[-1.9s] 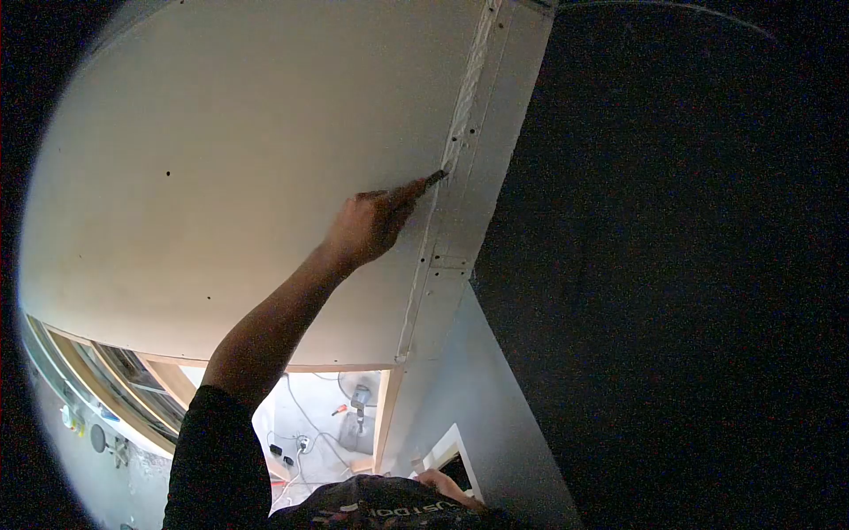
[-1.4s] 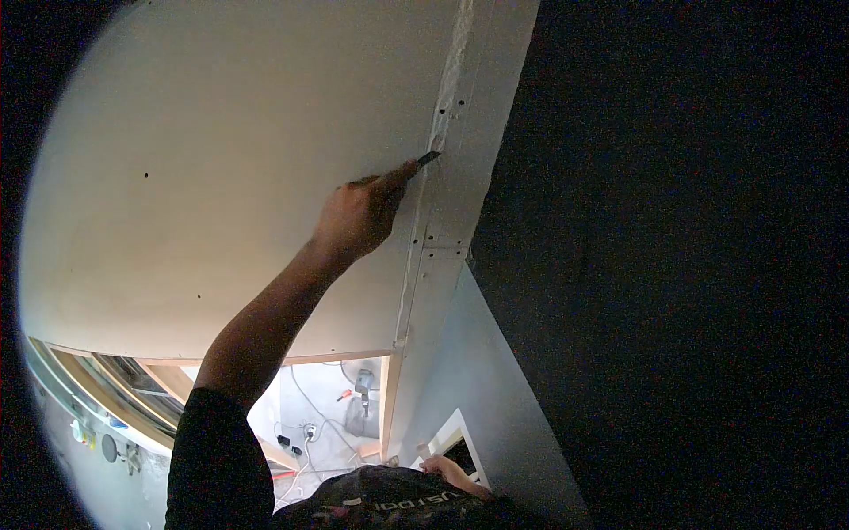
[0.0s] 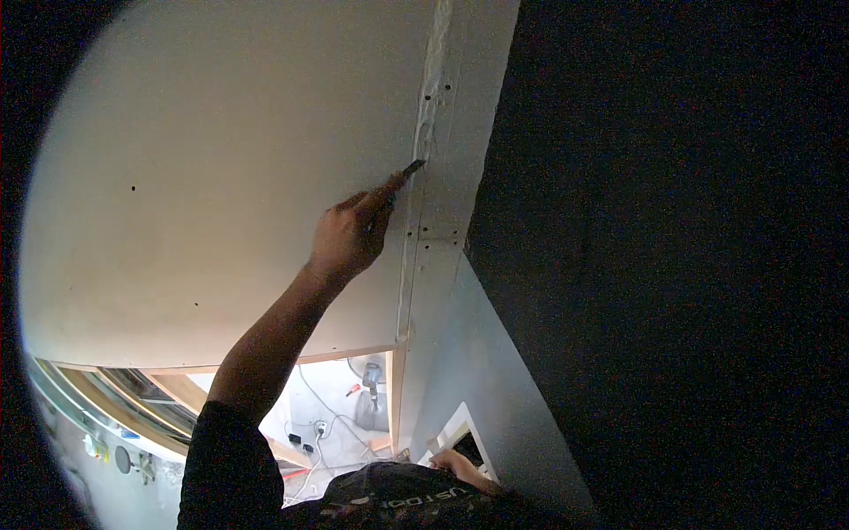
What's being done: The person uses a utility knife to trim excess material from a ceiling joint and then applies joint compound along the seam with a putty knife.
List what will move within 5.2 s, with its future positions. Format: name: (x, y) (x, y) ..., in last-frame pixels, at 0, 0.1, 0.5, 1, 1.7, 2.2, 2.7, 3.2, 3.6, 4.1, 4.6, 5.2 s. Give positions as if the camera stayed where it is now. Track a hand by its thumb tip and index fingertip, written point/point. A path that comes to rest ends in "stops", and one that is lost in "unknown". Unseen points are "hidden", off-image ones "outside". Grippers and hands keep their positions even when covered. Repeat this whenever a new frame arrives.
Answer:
utility knife: (399, 179) (397, 185) (393, 215) (402, 179) (395, 227) (397, 205) (394, 247) (397, 208) (388, 261) (393, 210) (397, 225) (394, 237)
left hand: (386, 210)/(398, 176) (386, 216)/(397, 181) (379, 240)/(388, 208) (389, 209)/(399, 178) (380, 256)/(392, 224) (382, 235)/(393, 199) (382, 269)/(391, 240) (383, 237)/(394, 202) (378, 276)/(388, 246) (383, 236)/(392, 204) (383, 253)/(395, 219) (379, 261)/(392, 228)

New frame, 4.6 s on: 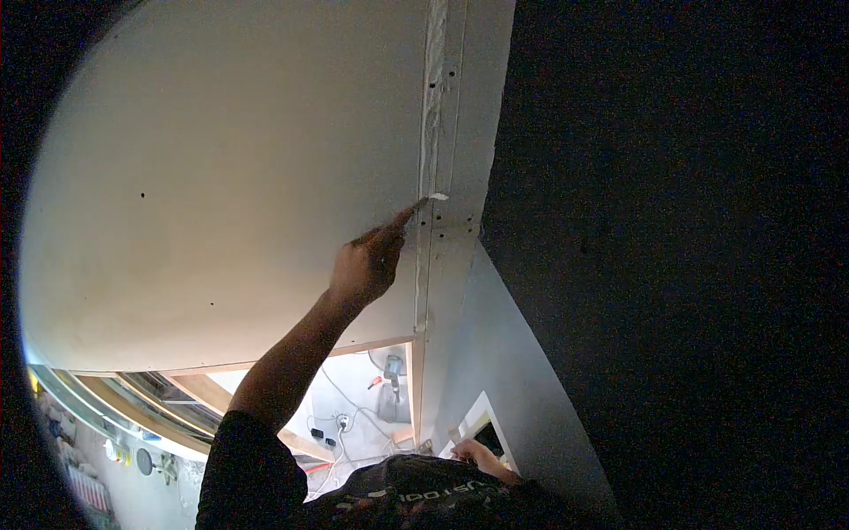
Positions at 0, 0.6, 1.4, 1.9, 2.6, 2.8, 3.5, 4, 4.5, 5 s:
utility knife: (409, 213) (406, 225) (406, 251) (410, 226) (403, 279) (399, 255) (409, 239) (408, 242) (403, 284) (411, 243)
left hand: (396, 243)/(406, 208) (392, 251)/(404, 217) (394, 276)/(401, 245) (403, 252)/(410, 220) (394, 302)/(402, 271) (390, 284)/(393, 255) (397, 275)/(405, 246) (397, 270)/(405, 240) (399, 302)/(405, 276) (399, 271)/(406, 240)

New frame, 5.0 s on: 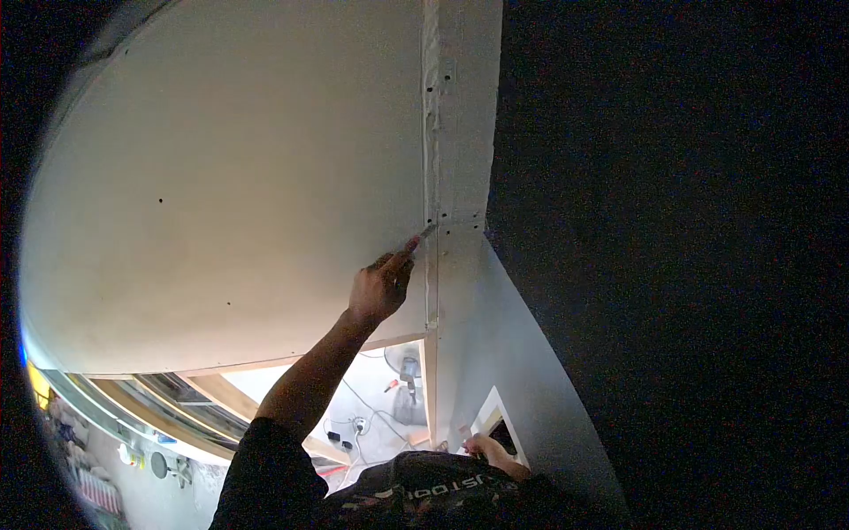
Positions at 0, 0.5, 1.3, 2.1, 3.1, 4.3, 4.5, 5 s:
utility knife: (418, 240) (413, 285) (418, 261) (418, 266) (414, 275) (414, 273) (414, 282) (412, 290)
left hand: (407, 267)/(413, 237) (409, 303)/(415, 278) (411, 286)/(415, 257) (409, 292)/(413, 263) (409, 300)/(409, 273) (408, 295)/(413, 270) (409, 305)/(413, 281) (404, 316)/(408, 291)

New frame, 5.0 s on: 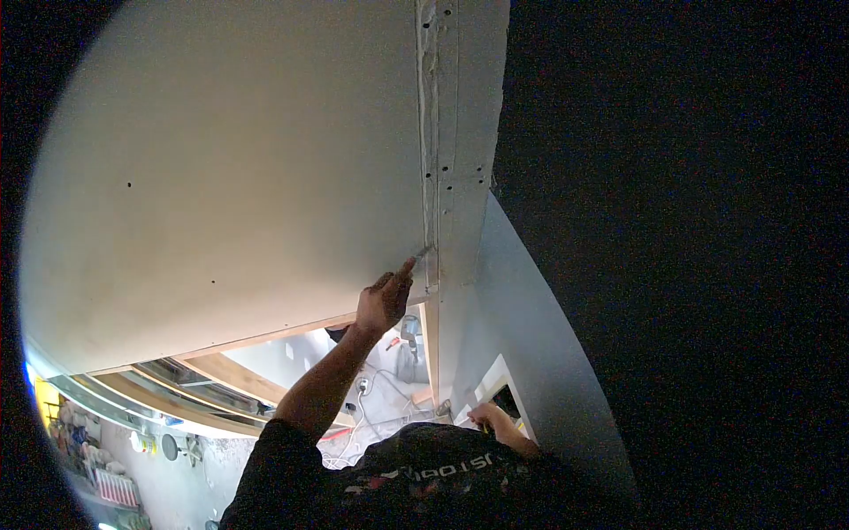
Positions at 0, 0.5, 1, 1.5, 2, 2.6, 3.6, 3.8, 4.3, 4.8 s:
utility knife: (415, 260) (416, 263) (414, 266) (416, 263) (420, 271) (422, 267) (418, 291) (421, 312) (395, 393) (354, 438)
putty knife with black and yellow handle: (472, 405) (472, 406) (473, 403) (472, 403) (473, 399) (472, 400) (473, 402) (467, 410) (472, 413) (378, 428)
left hand: (408, 286)/(411, 262) (410, 284)/(416, 260) (405, 293)/(410, 268) (407, 283)/(414, 258) (412, 293)/(415, 268) (415, 287)/(419, 263) (407, 310)/(413, 288) (414, 332)/(416, 307) (405, 422)/(411, 406) (385, 444)/(370, 435)
right hand: (480, 421)/(476, 419) (479, 417)/(476, 421) (479, 423)/(475, 420) (477, 424)/(476, 419) (482, 408)/(476, 413) (474, 427)/(477, 415) (480, 416)/(477, 418) (474, 420)/(471, 416) (467, 425)/(471, 424) (382, 441)/(387, 435)

